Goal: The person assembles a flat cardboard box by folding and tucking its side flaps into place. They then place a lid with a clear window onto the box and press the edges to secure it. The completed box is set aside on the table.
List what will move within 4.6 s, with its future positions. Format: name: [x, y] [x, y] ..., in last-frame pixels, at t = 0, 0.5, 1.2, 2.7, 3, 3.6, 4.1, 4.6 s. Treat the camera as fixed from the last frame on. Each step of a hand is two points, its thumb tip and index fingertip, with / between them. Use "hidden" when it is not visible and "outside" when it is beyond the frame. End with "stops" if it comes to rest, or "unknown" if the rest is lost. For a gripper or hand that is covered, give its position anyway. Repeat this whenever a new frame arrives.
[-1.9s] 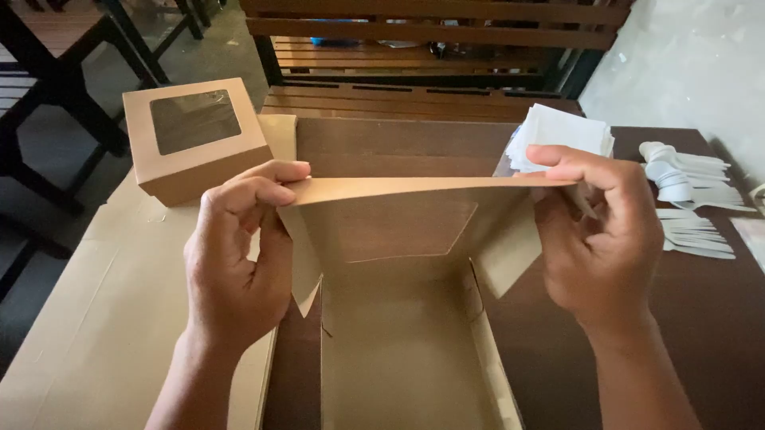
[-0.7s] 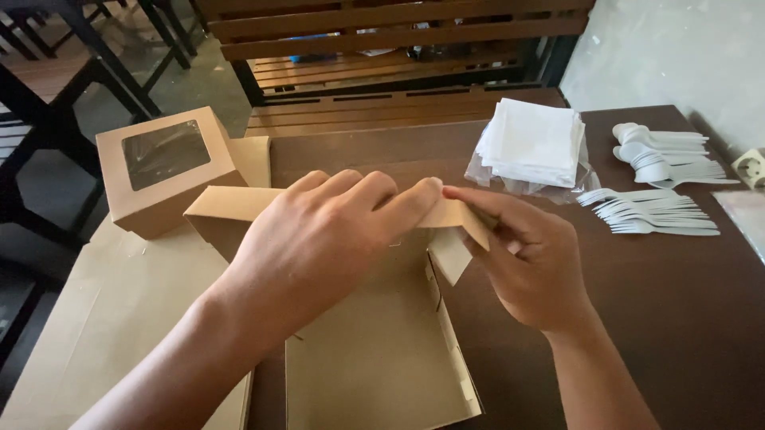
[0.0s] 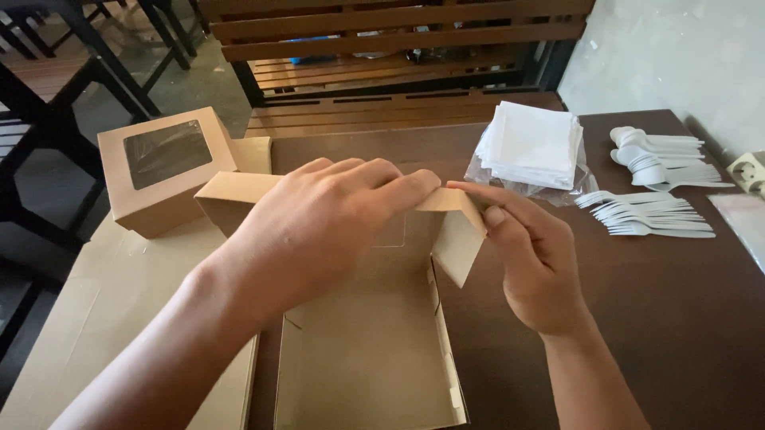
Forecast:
brown cardboard box with window lid: [365, 287] [358, 293] [355, 292] [359, 290] [378, 287] [368, 276] [373, 252] [375, 254]
left hand: [368, 211]/[424, 187] [472, 268]/[442, 165] [488, 278]/[458, 151] [228, 197]/[274, 186] [263, 243]/[254, 256] [452, 279]/[443, 292] [456, 271]/[444, 265] [461, 272]/[448, 282]
right hand: [493, 210]/[454, 192] [465, 219]/[458, 188] [477, 226]/[454, 199] [462, 263]/[480, 202] [452, 266]/[476, 209] [459, 284]/[482, 225] [491, 276]/[491, 262] [500, 278]/[491, 267]

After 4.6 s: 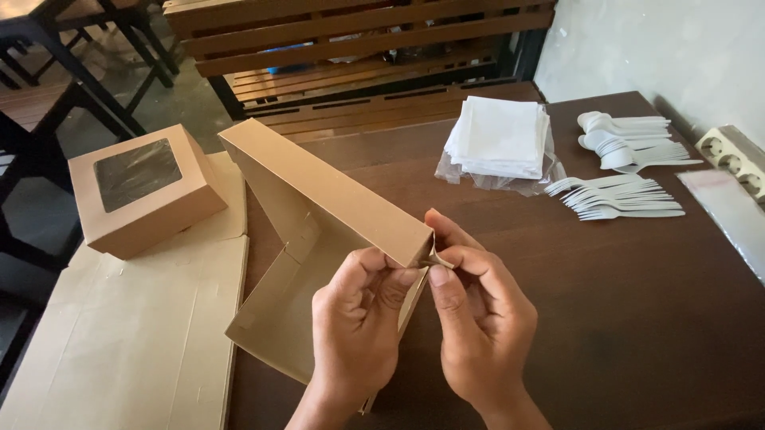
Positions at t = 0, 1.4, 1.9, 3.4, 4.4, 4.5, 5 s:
brown cardboard box with window lid: [320, 260] [315, 270] [308, 271] [285, 298] [277, 312] stops
left hand: [410, 271]/[398, 282] [402, 285]/[412, 278] [404, 267]/[417, 251] [404, 288]/[416, 293] [406, 297]/[406, 310] [402, 296]/[402, 308] [395, 298]/[408, 299]
right hand: [440, 274]/[434, 264] [428, 281]/[426, 263] [414, 299]/[434, 256] [443, 295]/[442, 284] [435, 306]/[431, 299] [430, 307]/[425, 293] [421, 314]/[418, 308]

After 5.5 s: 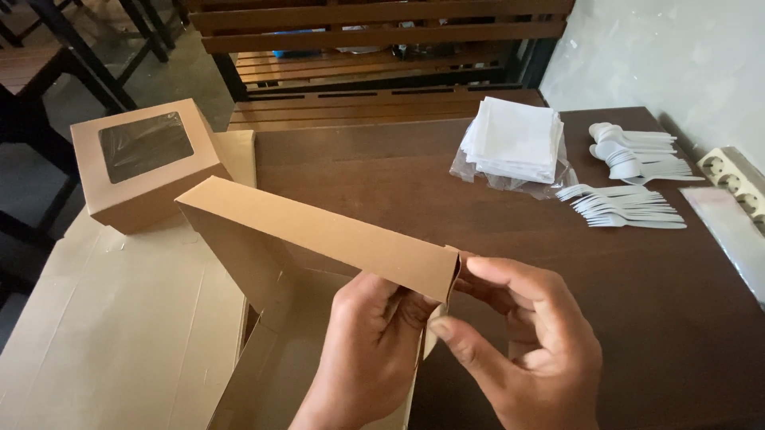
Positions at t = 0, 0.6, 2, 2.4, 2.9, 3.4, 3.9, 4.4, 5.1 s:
brown cardboard box with window lid: [313, 293] [328, 298] [423, 279] [431, 278] [406, 291] [389, 294] [385, 295] [391, 293] [396, 296]
left hand: [429, 286]/[433, 307] [436, 320]/[447, 275] [361, 233]/[353, 185] [376, 254]/[330, 195] [357, 276]/[323, 256] [337, 281]/[322, 258] [335, 280]/[325, 261] [324, 274]/[332, 264] [333, 272]/[339, 265]
right hand: [440, 325]/[478, 266] [487, 247]/[498, 214] [567, 168]/[543, 148] [551, 170]/[568, 139] [381, 292]/[399, 244] [385, 269]/[388, 270] [389, 268]/[395, 269] [394, 269]/[400, 263] [396, 278]/[399, 267]

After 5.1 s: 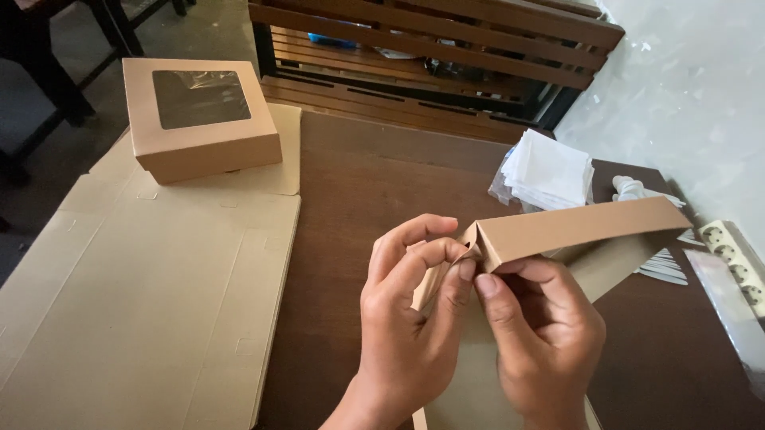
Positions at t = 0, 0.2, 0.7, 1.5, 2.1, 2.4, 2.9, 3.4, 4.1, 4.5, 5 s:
brown cardboard box with window lid: [504, 299] [504, 295] [504, 289] [500, 288] [505, 294] [506, 296] [510, 299] [511, 293] [524, 292] [527, 296] [537, 303]
left hand: [459, 264]/[467, 259] [461, 265]/[467, 258] [462, 261]/[466, 257] [464, 256]/[464, 258] [461, 254]/[463, 253] [463, 255]/[469, 252] [471, 269]/[472, 260] [498, 285]/[482, 217] [473, 279]/[478, 229] [498, 300]/[484, 230] [495, 292]/[483, 222]
right hand: [488, 281]/[492, 271] [485, 284]/[491, 271] [480, 278]/[486, 264] [493, 270]/[493, 266] [488, 271]/[491, 272] [487, 275]/[492, 276] [489, 277]/[488, 262] [496, 278]/[487, 281] [494, 276]/[484, 261] [488, 282]/[480, 275] [479, 267]/[474, 252]

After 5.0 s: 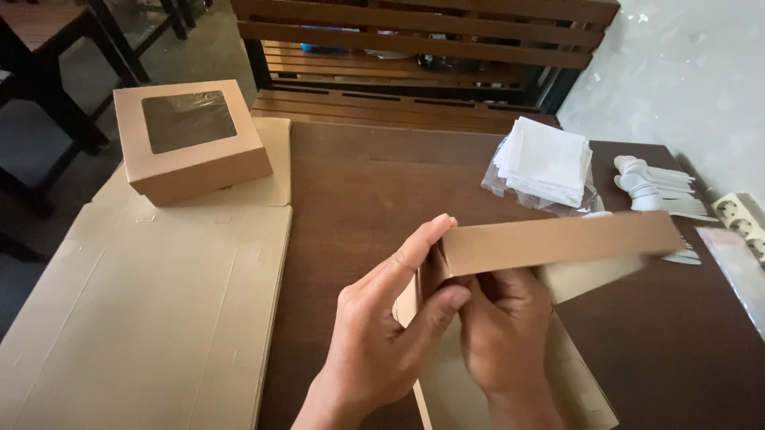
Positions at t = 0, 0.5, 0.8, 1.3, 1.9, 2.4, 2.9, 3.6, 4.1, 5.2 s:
brown cardboard box with window lid: [508, 301] [512, 289] [527, 307] [487, 286] [477, 263] [474, 260] [472, 258] [475, 257] [473, 250] [461, 251]
left hand: [459, 293]/[441, 223] [416, 256]/[408, 192] [418, 246]/[436, 196] [366, 206]/[383, 163] [374, 203]/[387, 152] [382, 190]/[395, 140] [372, 194]/[386, 147] [376, 195]/[397, 150] [383, 175]/[396, 143] [395, 262]/[388, 229]
right hand: [454, 267]/[449, 252] [534, 331]/[511, 319] [670, 307]/[745, 255] [609, 258]/[606, 203] [599, 203]/[579, 199] [593, 195]/[575, 189] [602, 190]/[582, 203] [612, 182]/[592, 208] [607, 176]/[594, 210] [514, 253]/[527, 265]

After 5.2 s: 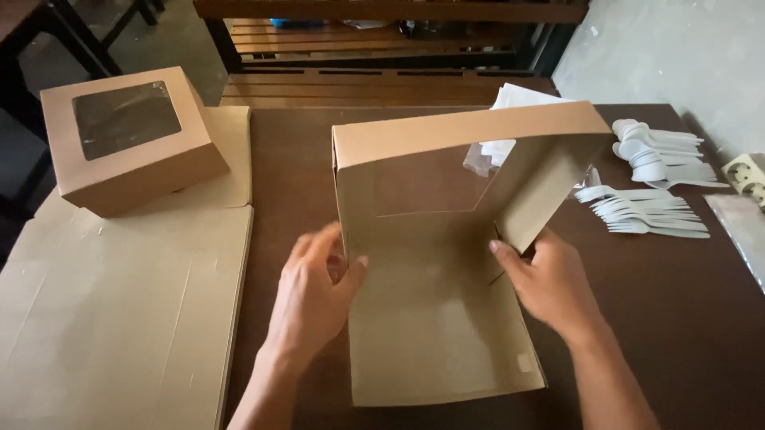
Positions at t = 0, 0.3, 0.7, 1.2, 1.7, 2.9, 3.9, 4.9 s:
brown cardboard box with window lid: [436, 245] [432, 242] [440, 270] [439, 264] [435, 275] [431, 320] [432, 328] [418, 279]
left hand: [361, 264]/[354, 227] [337, 249]/[343, 271] [330, 254]/[341, 267] [342, 281]/[349, 207] [361, 260]/[365, 228] [332, 304]/[351, 240] [438, 235]/[430, 255] [296, 179]/[361, 198]
right hand: [497, 244]/[513, 254] [511, 242]/[516, 260] [513, 242]/[513, 242] [510, 246]/[504, 230] [493, 237]/[489, 218] [485, 278]/[484, 227] [484, 277]/[478, 238] [494, 235]/[486, 247]

